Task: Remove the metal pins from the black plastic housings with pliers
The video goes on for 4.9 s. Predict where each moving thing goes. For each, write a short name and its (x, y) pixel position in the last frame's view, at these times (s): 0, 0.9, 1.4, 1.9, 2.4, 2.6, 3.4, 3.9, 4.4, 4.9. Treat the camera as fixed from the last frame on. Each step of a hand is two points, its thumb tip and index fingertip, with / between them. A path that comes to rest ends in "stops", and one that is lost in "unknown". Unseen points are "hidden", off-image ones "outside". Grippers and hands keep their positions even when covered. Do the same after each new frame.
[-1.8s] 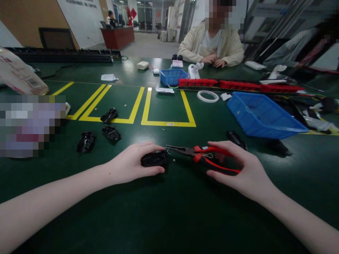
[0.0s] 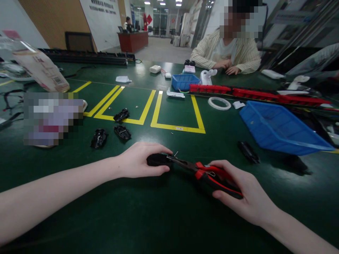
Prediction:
red and black needle-nose pliers: (203, 172) (204, 171) (205, 170) (205, 171) (205, 170) (207, 171) (204, 167) (212, 160) stops
right hand: (210, 187)/(207, 168) (211, 185)/(210, 162) (210, 185)/(211, 162) (211, 187)/(210, 163) (210, 184)/(211, 164) (211, 187)/(211, 163) (208, 186)/(207, 156) (219, 170)/(216, 152) (217, 171)/(216, 162) (217, 174)/(214, 167)

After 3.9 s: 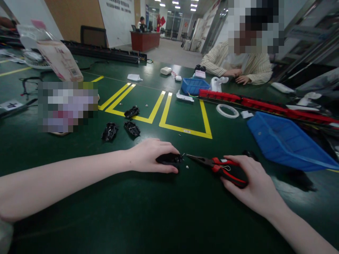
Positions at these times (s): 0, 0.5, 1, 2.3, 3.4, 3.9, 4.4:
red and black needle-nose pliers: (219, 166) (218, 168) (218, 168) (215, 169) (257, 202) (252, 204) (244, 197)
left hand: (177, 172)/(179, 157) (175, 170)/(184, 160) (173, 174)/(182, 163) (175, 171)/(184, 158) (278, 230)/(253, 201) (273, 236)/(248, 205) (248, 168)/(232, 156)
right hand: (225, 176)/(224, 159) (223, 177)/(222, 168) (223, 180)/(221, 173) (216, 179)/(219, 163) (248, 207)/(278, 193) (241, 215)/(269, 186) (244, 209)/(270, 189)

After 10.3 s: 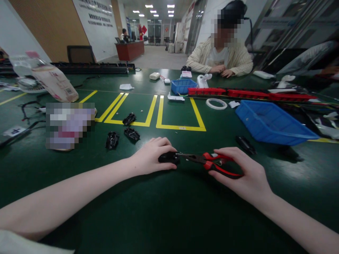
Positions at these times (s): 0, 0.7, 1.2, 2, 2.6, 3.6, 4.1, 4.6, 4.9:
red and black needle-nose pliers: (210, 162) (215, 182) (217, 176) (211, 183) (210, 182) (208, 181) (208, 176) (197, 170) (195, 170)
left hand: (177, 167)/(178, 153) (232, 184)/(221, 182) (235, 176)/(219, 178) (220, 186)/(211, 184) (222, 183)/(213, 183) (195, 195)/(202, 166) (220, 191)/(222, 203) (209, 187)/(209, 186) (208, 189)/(207, 184)
right hand: (212, 169)/(214, 152) (213, 185)/(221, 171) (218, 184)/(229, 183) (213, 192)/(203, 193) (211, 192)/(220, 197) (210, 191)/(220, 164) (212, 180)/(207, 185) (194, 204)/(201, 159) (198, 194)/(200, 157)

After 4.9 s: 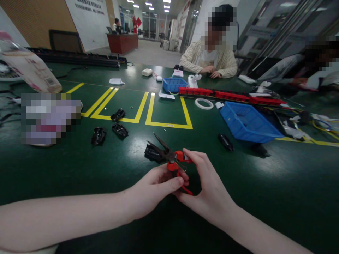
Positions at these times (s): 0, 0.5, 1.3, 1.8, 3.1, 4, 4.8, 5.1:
red and black needle-nose pliers: (178, 163) (184, 168) (197, 162) (192, 157) (189, 163) (192, 159) (196, 148) (182, 132)
black plastic housing: (155, 153) (155, 153) (156, 155) (156, 158) (157, 161) (162, 157) (164, 149) (165, 141)
left hand: (187, 179)/(188, 176) (193, 196)/(201, 178) (161, 160)/(161, 151) (162, 163)/(159, 155) (164, 167)/(161, 160) (169, 162)/(162, 156) (171, 156)/(167, 148) (171, 149)/(169, 142)
right hand: (180, 185)/(183, 151) (188, 178)/(186, 158) (197, 164)/(198, 152) (191, 163)/(191, 149) (185, 172)/(190, 159) (187, 167)/(194, 155) (201, 150)/(193, 141) (185, 133)/(182, 127)

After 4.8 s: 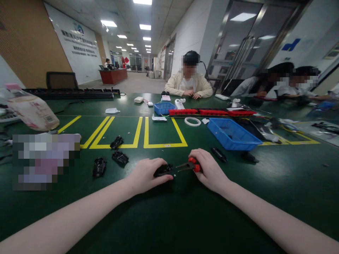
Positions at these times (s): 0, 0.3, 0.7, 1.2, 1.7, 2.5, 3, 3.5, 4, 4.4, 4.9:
red and black needle-nose pliers: (193, 165) (178, 151) (181, 154) stops
black plastic housing: (164, 171) (164, 163) (160, 167) (161, 169) (161, 169) (161, 164) stops
left hand: (172, 177)/(167, 169) (171, 170)/(167, 162) (168, 171)/(163, 166) (169, 174)/(162, 167) (169, 174)/(162, 167) (169, 170)/(161, 162) (169, 168)/(163, 163) (168, 171)/(162, 161) (161, 166)/(159, 163) (159, 165)/(158, 163) (164, 167)/(159, 163)
right hand: (197, 167)/(189, 159) (180, 152)/(177, 147) (180, 155)/(179, 152) (178, 157)/(175, 153) (178, 158)/(177, 156) (179, 157)/(178, 156) (179, 156)/(178, 154) (179, 156)/(178, 154) (179, 155)/(178, 152) (179, 155)/(178, 152) (182, 155)/(180, 153)

